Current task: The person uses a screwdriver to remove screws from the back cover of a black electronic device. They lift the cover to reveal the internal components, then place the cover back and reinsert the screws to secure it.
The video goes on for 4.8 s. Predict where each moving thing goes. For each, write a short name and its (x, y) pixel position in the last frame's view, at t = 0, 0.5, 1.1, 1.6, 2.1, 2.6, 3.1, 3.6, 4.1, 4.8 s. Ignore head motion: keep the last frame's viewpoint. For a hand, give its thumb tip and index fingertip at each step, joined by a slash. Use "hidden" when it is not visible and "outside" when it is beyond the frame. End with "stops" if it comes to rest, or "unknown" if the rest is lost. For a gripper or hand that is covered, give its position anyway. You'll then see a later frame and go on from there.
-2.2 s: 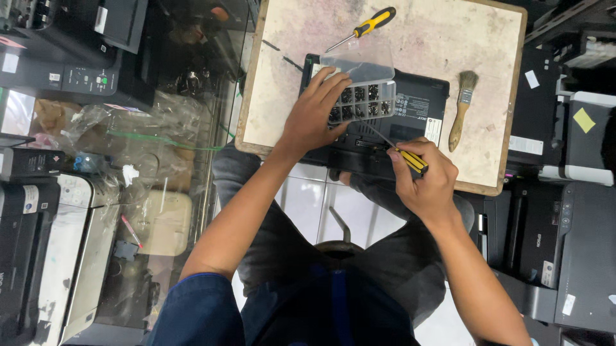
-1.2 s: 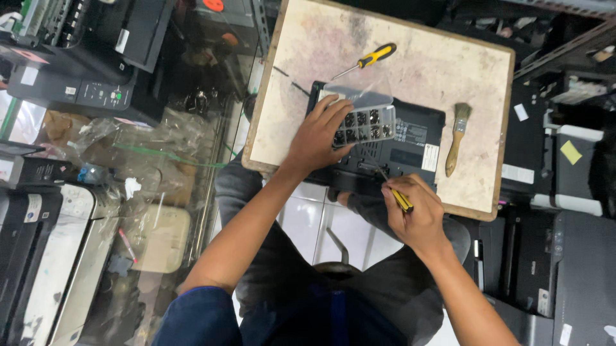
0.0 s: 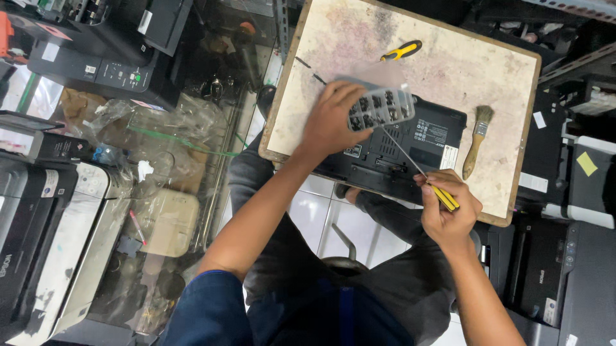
clear plastic compartment box of screws: (377, 104) (349, 71) (329, 61) (329, 54) (332, 51) (328, 56) stops
long screwdriver with yellow and black striped handle: (429, 184) (409, 126) (389, 105) (387, 94) (389, 90) (390, 92) (390, 92) (400, 89) (461, 99) (494, 116)
left hand: (369, 131)/(365, 92) (347, 96)/(333, 56) (334, 82)/(313, 50) (335, 75)/(313, 47) (337, 63)/(330, 49) (338, 64)/(335, 59) (335, 64)/(335, 61) (330, 68)/(333, 58) (374, 68)/(378, 50) (397, 70)/(399, 63)
right hand: (425, 183)/(428, 182) (409, 128)/(411, 128) (388, 106)/(390, 105) (386, 94)/(388, 93) (389, 89)/(390, 90) (389, 91)/(391, 92) (389, 91)/(391, 92) (400, 89)/(402, 90) (468, 99)/(472, 99) (502, 117)/(505, 118)

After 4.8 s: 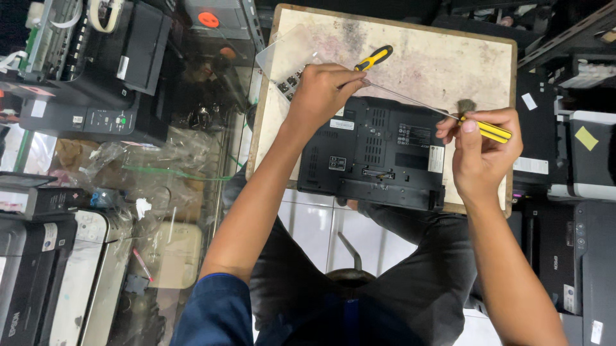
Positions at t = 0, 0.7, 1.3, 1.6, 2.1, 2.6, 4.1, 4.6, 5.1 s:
long screwdriver with yellow and black striped handle: (462, 120) (578, 162) (566, 192) (575, 186) (577, 184) (560, 191) (551, 202) (553, 207) (561, 212)
left hand: (365, 84)/(365, 76) (447, 142)/(448, 135) (462, 170)/(446, 168) (464, 165)/(456, 165) (461, 175)/(464, 172) (459, 183)/(456, 182) (441, 191)/(444, 174) (445, 171)/(447, 179) (445, 164)/(450, 176)
right hand: (469, 121)/(473, 120) (599, 147)/(598, 169) (571, 183)/(574, 192) (583, 176)/(588, 186) (583, 174)/(586, 185) (565, 184)/(574, 194) (555, 195)/(561, 205) (559, 201)/(563, 210) (567, 209)/(572, 216)

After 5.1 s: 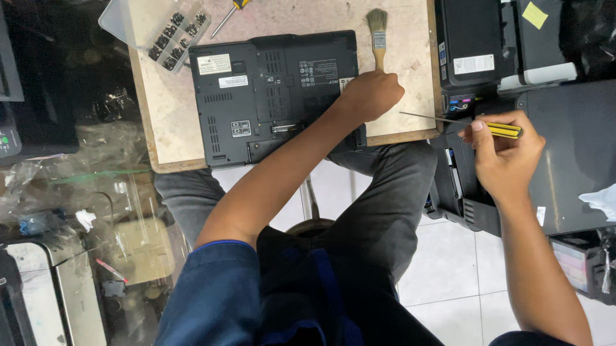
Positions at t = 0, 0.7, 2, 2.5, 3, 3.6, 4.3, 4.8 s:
long screwdriver with yellow and black striped handle: (472, 123) (485, 127) (471, 135) (469, 134) (465, 134) (461, 131) (457, 130) (475, 130)
left hand: (371, 91)/(377, 104) (372, 111)/(379, 98) (343, 118)/(342, 122) (341, 117)/(340, 121) (340, 117)/(338, 121) (342, 115)/(341, 122) (347, 115)/(356, 115) (361, 109)/(374, 87)
right hand: (477, 117)/(482, 125) (492, 121)/(496, 126) (480, 127)/(488, 132) (479, 126)/(487, 131) (473, 126)/(481, 132) (467, 119)/(473, 131) (462, 124)/(469, 129) (483, 124)/(491, 129)

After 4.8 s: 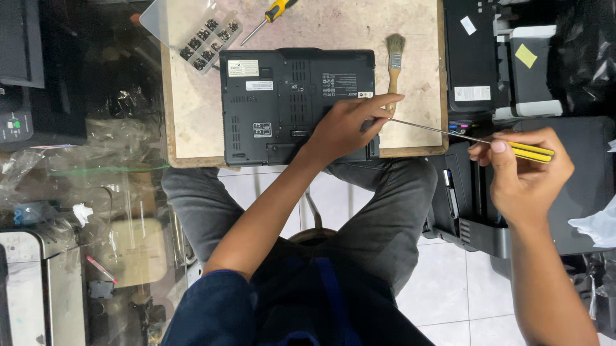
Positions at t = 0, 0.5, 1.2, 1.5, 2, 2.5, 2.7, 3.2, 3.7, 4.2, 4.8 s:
long screwdriver with yellow and black striped handle: (490, 143) (497, 144) (484, 136) (483, 133) (481, 133) (469, 149) (459, 148) (449, 148) (439, 148) (432, 149) (415, 145)
left hand: (382, 120)/(399, 99) (386, 119)/(397, 91) (384, 123)/(400, 106) (384, 124)/(399, 101) (383, 130)/(396, 106) (373, 146)/(380, 121) (372, 146)/(380, 124) (373, 145)/(379, 128) stops
right hand: (498, 138)/(505, 143) (506, 139)/(515, 146) (493, 124)/(497, 137) (491, 121)/(495, 135) (491, 120)/(493, 134) (474, 138)/(480, 148) (461, 139)/(470, 147) (450, 141)/(459, 147) (441, 143)/(448, 148) (432, 146)/(442, 148) (412, 144)/(423, 145)

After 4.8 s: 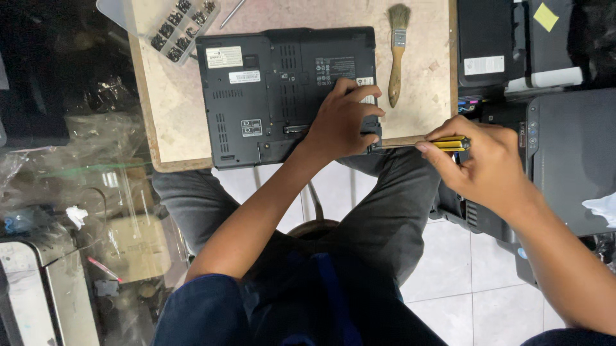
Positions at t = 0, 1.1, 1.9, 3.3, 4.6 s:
long screwdriver with yellow and black striped handle: (424, 145) (428, 129) (433, 145) (413, 137) (419, 140)
left hand: (374, 139)/(379, 119) (376, 138)/(381, 121) (378, 137)/(381, 122) (418, 145)/(406, 142) (410, 138)/(409, 143)
right hand: (420, 145)/(433, 145) (428, 134)/(452, 125) (439, 154)/(435, 143) (409, 127)/(442, 129) (419, 134)/(425, 130)

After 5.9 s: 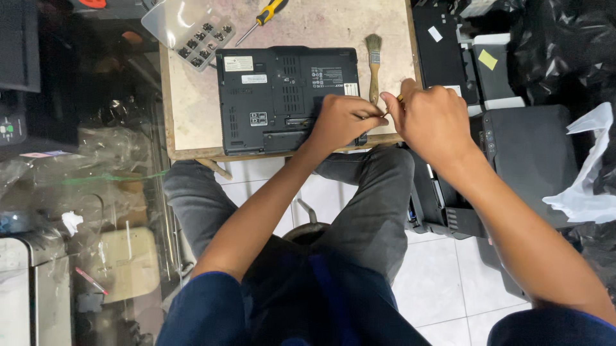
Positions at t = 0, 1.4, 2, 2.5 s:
long screwdriver with yellow and black striped handle: (396, 106) (397, 106) (371, 108) (395, 111)
left hand: (383, 119)/(384, 117) (385, 119)/(382, 132) (367, 121)/(358, 125) (388, 124)/(384, 128)
right hand: (386, 98)/(414, 106) (390, 89)/(399, 101) (402, 67)/(384, 95) (410, 107)/(398, 95)

